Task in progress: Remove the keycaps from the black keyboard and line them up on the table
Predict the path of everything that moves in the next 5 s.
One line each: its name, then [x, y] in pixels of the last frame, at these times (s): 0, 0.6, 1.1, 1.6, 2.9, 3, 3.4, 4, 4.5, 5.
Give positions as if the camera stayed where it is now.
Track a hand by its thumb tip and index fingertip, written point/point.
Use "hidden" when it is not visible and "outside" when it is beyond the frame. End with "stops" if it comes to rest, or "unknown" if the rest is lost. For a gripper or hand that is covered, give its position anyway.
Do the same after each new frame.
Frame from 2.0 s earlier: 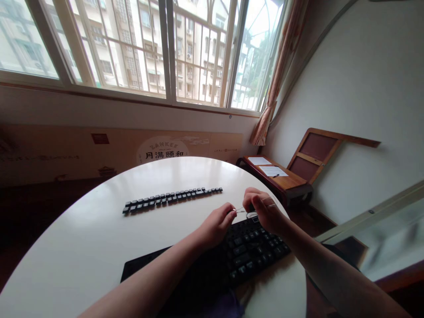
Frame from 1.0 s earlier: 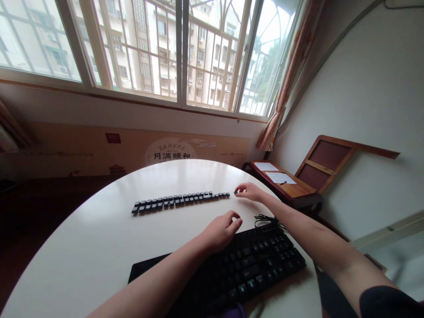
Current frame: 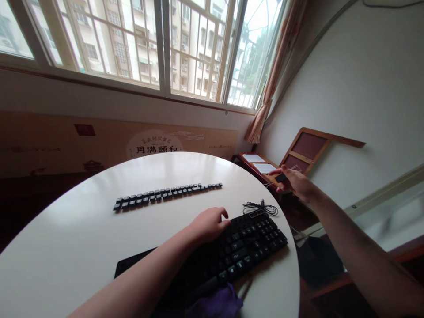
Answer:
wire keycap puller: [281, 178] [281, 200] [276, 200] [280, 210] [262, 215] [261, 211] [257, 211] hidden hidden [254, 168]
black keycap: hidden hidden hidden hidden [240, 217] [238, 217] [234, 211] [225, 186] [224, 183] [225, 187]
right hand: [280, 167]/[270, 176] [271, 197]/[272, 204] [266, 200]/[268, 206] [270, 205]/[271, 213] [266, 210]/[250, 217] [269, 203]/[255, 212] [238, 216]/[232, 210] [227, 188]/[226, 187] [225, 189]/[221, 185] [255, 154]/[244, 168]

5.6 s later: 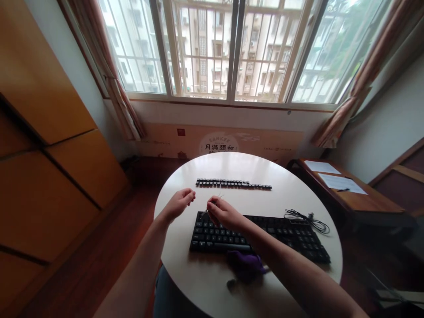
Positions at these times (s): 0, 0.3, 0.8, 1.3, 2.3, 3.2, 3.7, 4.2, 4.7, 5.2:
wire keycap puller: [213, 207] [207, 215] [206, 218] [205, 222] [214, 215] [216, 209] [215, 215] [214, 222] [214, 223] [219, 217]
black keycap: hidden hidden [197, 223] [198, 223] [197, 190] [197, 188] stops
black keycap: hidden hidden hidden hidden hidden hidden hidden [206, 225] [206, 225] [210, 217]
left hand: [197, 193]/[194, 201] [192, 215]/[193, 220] [195, 223]/[199, 221] [197, 225]/[200, 223] [197, 190]/[198, 188] [196, 188]/[196, 184] [204, 215]/[207, 215] [204, 226]/[207, 223] [206, 226]/[210, 226] [208, 220]/[212, 218]
right hand: [207, 205]/[210, 211] [202, 214]/[205, 217] [199, 227]/[201, 226] [202, 222]/[202, 224] [210, 211]/[210, 216] [210, 205]/[210, 210] [211, 216]/[212, 221] [209, 224]/[210, 225] [209, 223]/[210, 225] [214, 218]/[214, 220]

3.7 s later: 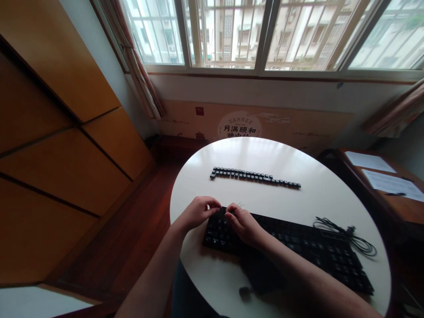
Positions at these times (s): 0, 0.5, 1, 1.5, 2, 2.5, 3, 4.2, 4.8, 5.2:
wire keycap puller: [231, 213] [228, 220] [229, 222] [235, 216] [241, 213] [239, 216] [240, 217] [242, 218] [236, 227] [246, 218]
black keycap: hidden [219, 222] [220, 222] [224, 215] [223, 180] [218, 179] [217, 178] hidden hidden [218, 177]
left hand: [218, 210]/[221, 210] [218, 222]/[221, 219] [220, 223]/[224, 223] [223, 217]/[227, 216] [222, 182]/[227, 179] [218, 181]/[220, 179] [216, 178]/[218, 177] [223, 177]/[226, 180] [220, 178]/[228, 187] [232, 186]/[231, 192]
right hand: [226, 214]/[227, 218] [223, 222]/[224, 222] [224, 222]/[225, 222] [229, 218]/[229, 219] [235, 213]/[234, 216] [233, 216]/[233, 219] [233, 216]/[233, 220] [235, 216]/[235, 223] [230, 227]/[231, 229] [244, 214]/[243, 218]

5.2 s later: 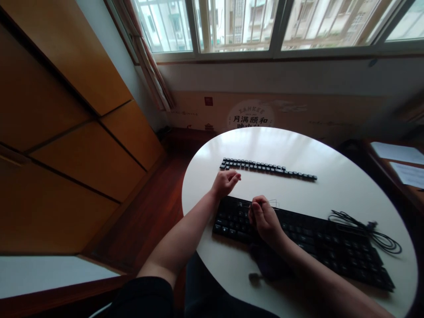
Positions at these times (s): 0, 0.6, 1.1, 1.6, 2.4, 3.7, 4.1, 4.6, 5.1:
wire keycap puller: [256, 207] [268, 198] [287, 195] [285, 198] [259, 205] [281, 193] [285, 193] [276, 201] [277, 201]
black keycap: [240, 205] [255, 198] [236, 173] [231, 167] stops
black keycap: hidden hidden hidden hidden hidden [264, 192] [248, 171] [237, 167] [236, 166]
left hand: [242, 175]/[241, 181] [253, 202]/[254, 199] [234, 174]/[237, 173] [230, 169]/[233, 167] [257, 191]/[256, 192] [267, 198]/[268, 195] [246, 174]/[251, 173] [235, 168]/[239, 167] [235, 167]/[238, 164]
right hand: [255, 202]/[253, 207] [261, 197]/[259, 200] [280, 193]/[277, 196] [278, 197]/[277, 200] [254, 202]/[253, 209] [275, 191]/[271, 194] [278, 190]/[275, 196] [268, 199]/[267, 203] [270, 199]/[269, 202]

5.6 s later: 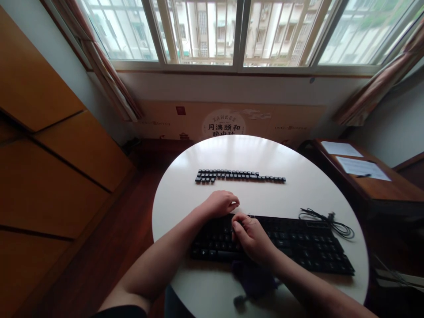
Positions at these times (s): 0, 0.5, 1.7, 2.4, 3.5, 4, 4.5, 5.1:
wire keycap puller: [240, 225] [237, 226] [267, 203] [273, 201] [244, 224] [256, 222] [273, 208] [273, 209]
black keycap: hidden hidden [249, 199] [217, 181] stops
black keycap: hidden hidden hidden hidden hidden [237, 222] [256, 206] [226, 181]
left hand: [237, 206]/[238, 206] [238, 208]/[239, 209] [247, 203]/[253, 199] [217, 181]/[220, 179] [243, 202]/[240, 203] [243, 200]/[240, 202] [253, 211]/[254, 210] [224, 182]/[228, 180]
right hand: [234, 223]/[234, 231] [232, 225]/[231, 233] [264, 200]/[261, 206] [267, 198]/[264, 203] [239, 220]/[239, 230] [253, 214]/[250, 225] [268, 203]/[266, 212] [267, 206]/[264, 213]

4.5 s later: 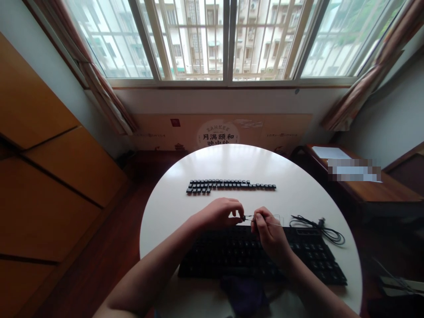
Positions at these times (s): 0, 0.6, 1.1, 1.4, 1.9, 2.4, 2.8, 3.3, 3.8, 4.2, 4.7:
wire keycap puller: [260, 218] [261, 219] [255, 225] [246, 234] [239, 239] [255, 226] [259, 222] [268, 220] [262, 226] [259, 225] [245, 235]
black keycap: [243, 217] [217, 192] [214, 190] stops
black keycap: hidden hidden hidden hidden hidden [238, 227] [245, 220] [222, 191] [217, 191] stops
left hand: [241, 222]/[243, 221] [215, 193]/[219, 191] [211, 191]/[215, 188] [231, 208]/[231, 206] [236, 216]/[236, 217] [240, 215]/[240, 216] [245, 224]/[249, 222] [223, 192]/[226, 191] [217, 192]/[220, 189] [231, 196]/[234, 192] [242, 219]/[243, 221]
right hand: [255, 213]/[255, 223] [254, 216]/[253, 224] [250, 222]/[249, 231] [242, 228]/[243, 240] [234, 238]/[234, 246] [252, 219]/[251, 231] [255, 219]/[251, 226] [263, 216]/[261, 224] [255, 223]/[254, 231] [252, 224]/[252, 235] [240, 234]/[239, 244]

